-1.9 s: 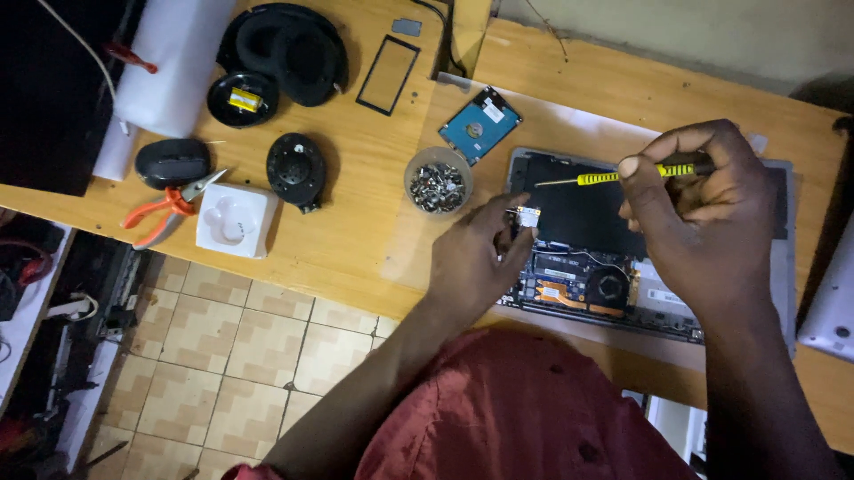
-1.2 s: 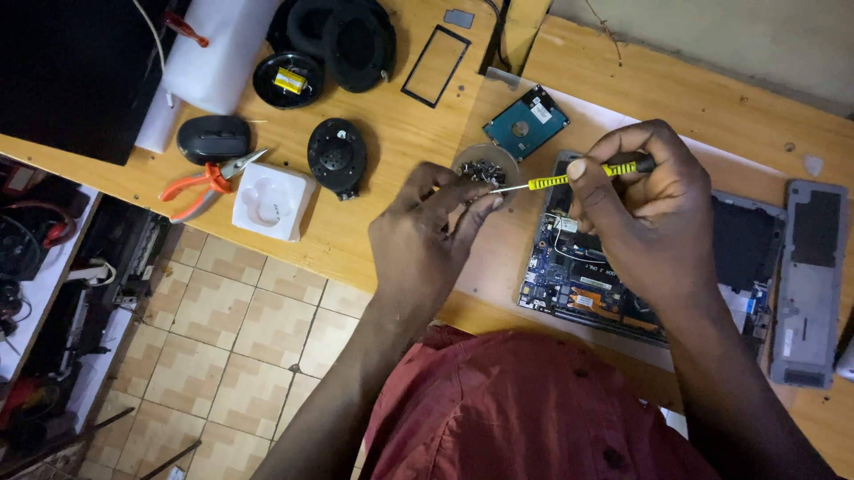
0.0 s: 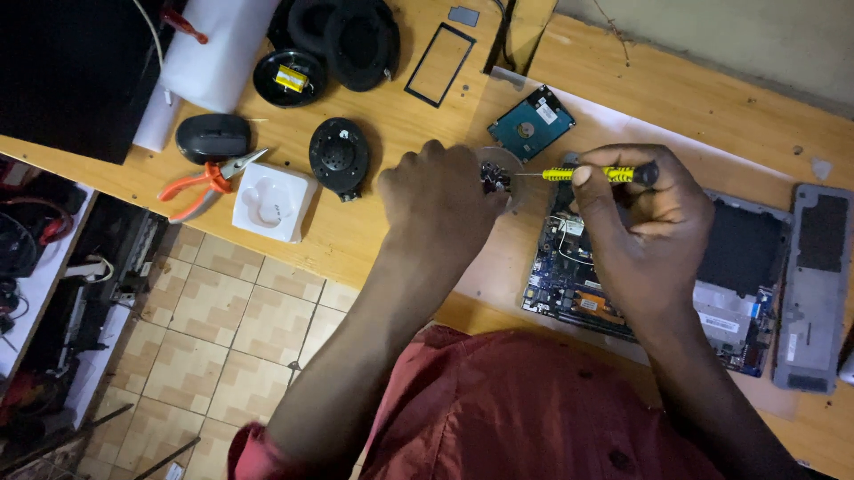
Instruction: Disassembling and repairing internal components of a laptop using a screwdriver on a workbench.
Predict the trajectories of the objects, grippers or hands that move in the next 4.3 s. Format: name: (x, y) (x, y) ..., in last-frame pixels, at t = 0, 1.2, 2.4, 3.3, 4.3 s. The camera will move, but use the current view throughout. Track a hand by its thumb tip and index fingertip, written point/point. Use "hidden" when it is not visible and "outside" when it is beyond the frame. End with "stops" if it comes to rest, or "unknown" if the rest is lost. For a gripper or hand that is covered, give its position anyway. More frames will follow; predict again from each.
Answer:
yellow and black screwdriver: (587, 175) (546, 197) (549, 194) (567, 193) (564, 194)
left hand: (507, 198)/(463, 178) (491, 177)/(492, 176) (500, 193)/(494, 172) (500, 194)/(494, 182) (504, 188)/(493, 178)
right hand: (584, 165)/(587, 163) (503, 198)/(504, 179) (509, 192)/(505, 166) (518, 189)/(515, 172) (520, 182)/(508, 168)

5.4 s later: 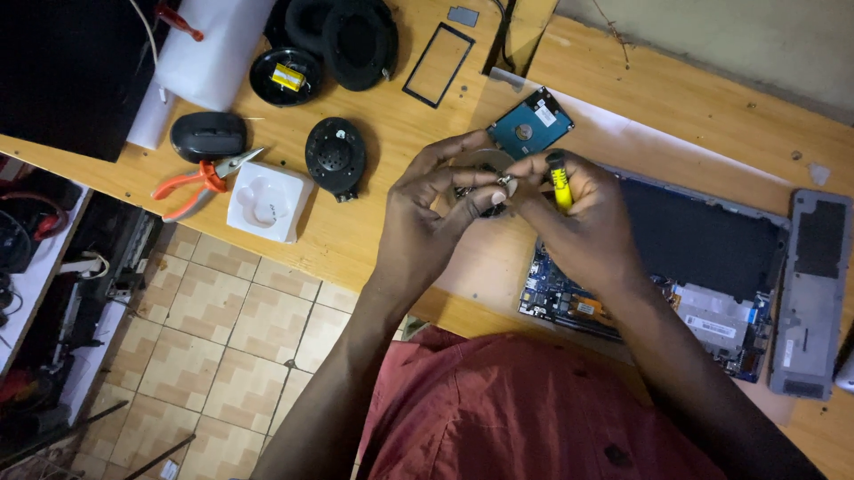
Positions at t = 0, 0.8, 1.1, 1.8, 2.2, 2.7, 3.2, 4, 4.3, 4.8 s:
left hand: (507, 192)/(500, 176) (496, 193)/(492, 183) (497, 195)/(495, 186) (509, 207)/(492, 187) (498, 196)/(485, 187) (492, 193)/(480, 185) (489, 186)/(485, 186) (481, 182)/(478, 187) (485, 181)/(480, 186) (460, 181)/(457, 171)
right hand: (511, 190)/(510, 174) (517, 180)/(508, 160) (516, 179)/(503, 166) (517, 176)/(508, 173) (513, 170)/(504, 170) (518, 173)/(508, 172) (511, 176)/(504, 168) (508, 184)/(497, 172) (504, 183)/(501, 168) (509, 197)/(508, 174)

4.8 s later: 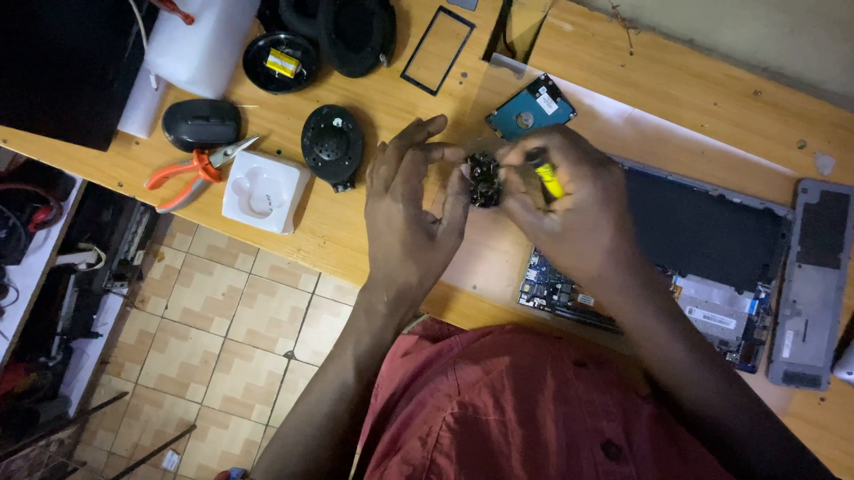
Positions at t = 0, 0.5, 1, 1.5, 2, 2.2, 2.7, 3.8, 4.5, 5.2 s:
yellow and black screwdriver: (551, 183) (681, 237) (681, 269) (702, 233) (698, 239) (691, 245) (688, 238) (661, 219) (639, 217) (636, 213)
left hand: (462, 169)/(458, 158) (627, 245)/(639, 226) (611, 237)/(614, 234) (604, 238)/(605, 225) (609, 237)/(609, 227) (605, 237)/(607, 225) (600, 237)/(599, 223) (586, 263)/(589, 237) (578, 242)/(587, 227) (576, 225)/(587, 212)
right hand: (512, 185)/(511, 161) (625, 241)/(629, 233) (673, 215)/(641, 229) (719, 217)/(705, 221) (707, 223)/(695, 230) (697, 233)/(679, 234) (701, 224)/(707, 226) (660, 210)/(673, 211) (637, 219)/(643, 210) (635, 224)/(638, 210)

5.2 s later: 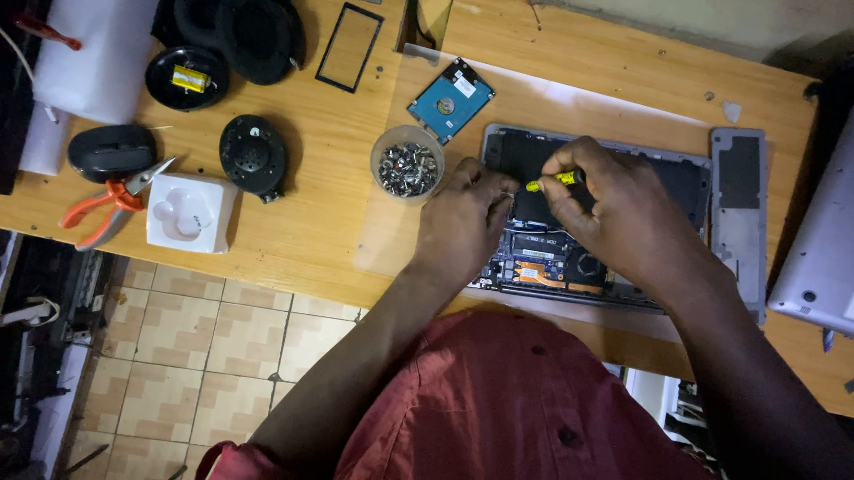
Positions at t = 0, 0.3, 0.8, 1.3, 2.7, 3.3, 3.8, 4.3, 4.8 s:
yellow and black screwdriver: (550, 181) (549, 183) (550, 185) (548, 185) (542, 181) (536, 182) stops
left hand: (505, 203)/(513, 188) (506, 203)/(512, 188) (506, 203)/(514, 190) (507, 202)/(512, 189) (502, 202)/(510, 189) (500, 203)/(509, 190) (501, 205)/(501, 167) (507, 207)/(489, 162) (493, 238)/(469, 194)
right hand: (551, 193)/(551, 178) (549, 191)/(548, 179) (549, 194)/(549, 181) (557, 198)/(548, 188) (539, 190)/(562, 179) (542, 198)/(547, 174) (533, 183)/(549, 167) stops

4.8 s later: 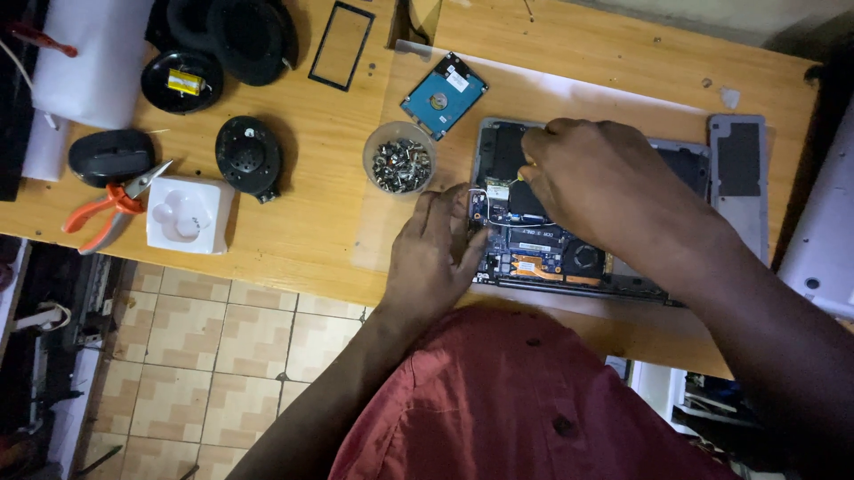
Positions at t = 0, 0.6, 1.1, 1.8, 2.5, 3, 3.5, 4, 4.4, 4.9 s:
yellow and black screwdriver: (526, 172) (563, 234) (547, 225) (546, 197) (552, 191) (549, 191) (551, 195) (550, 195) (551, 177) (546, 174)
thin white antenna wire: (486, 209) (486, 209) (486, 209) (506, 184) (507, 191) stops
left hand: (487, 231)/(462, 187) (480, 201)/(476, 187) (490, 190)/(488, 183) (499, 186)/(496, 184) (501, 195)/(499, 186) (496, 194)/(495, 188) (498, 194)/(494, 190) (497, 205)/(494, 200) (485, 177)/(479, 153) (486, 175)/(473, 155)
right hand: (526, 171)/(544, 167) (529, 226)/(539, 224) (521, 218)/(529, 207) (518, 185)/(512, 177) (518, 183)/(513, 179) (520, 190)/(517, 187) (517, 201)/(519, 193) (523, 200)/(520, 190) (523, 167)/(525, 158) (516, 170)/(518, 160)

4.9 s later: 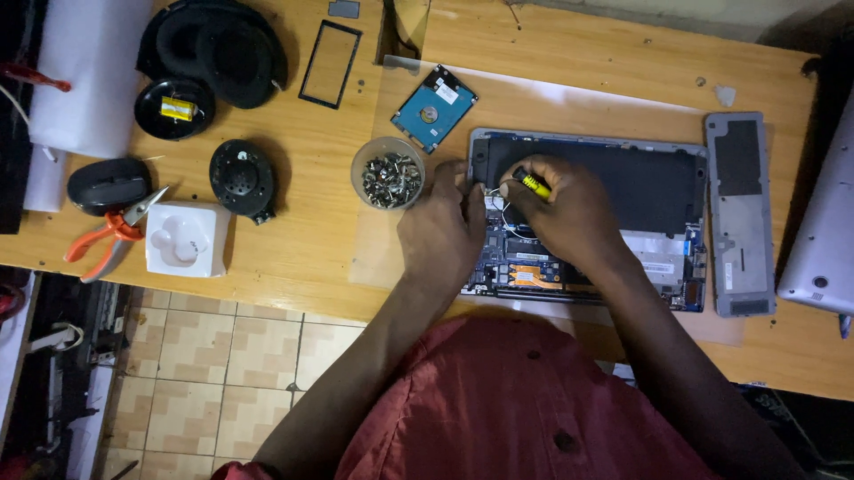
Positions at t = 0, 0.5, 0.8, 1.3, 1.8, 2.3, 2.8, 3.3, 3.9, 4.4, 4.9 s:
left hand: (477, 190)/(463, 170) (477, 190)/(464, 171) (478, 189)/(464, 172) (476, 191)/(465, 170) (475, 189)/(466, 170) (482, 192)/(466, 171) (482, 192)/(464, 171) (481, 199)/(480, 181) (466, 207)/(495, 195) (463, 210)/(491, 199) (472, 209)/(491, 201)

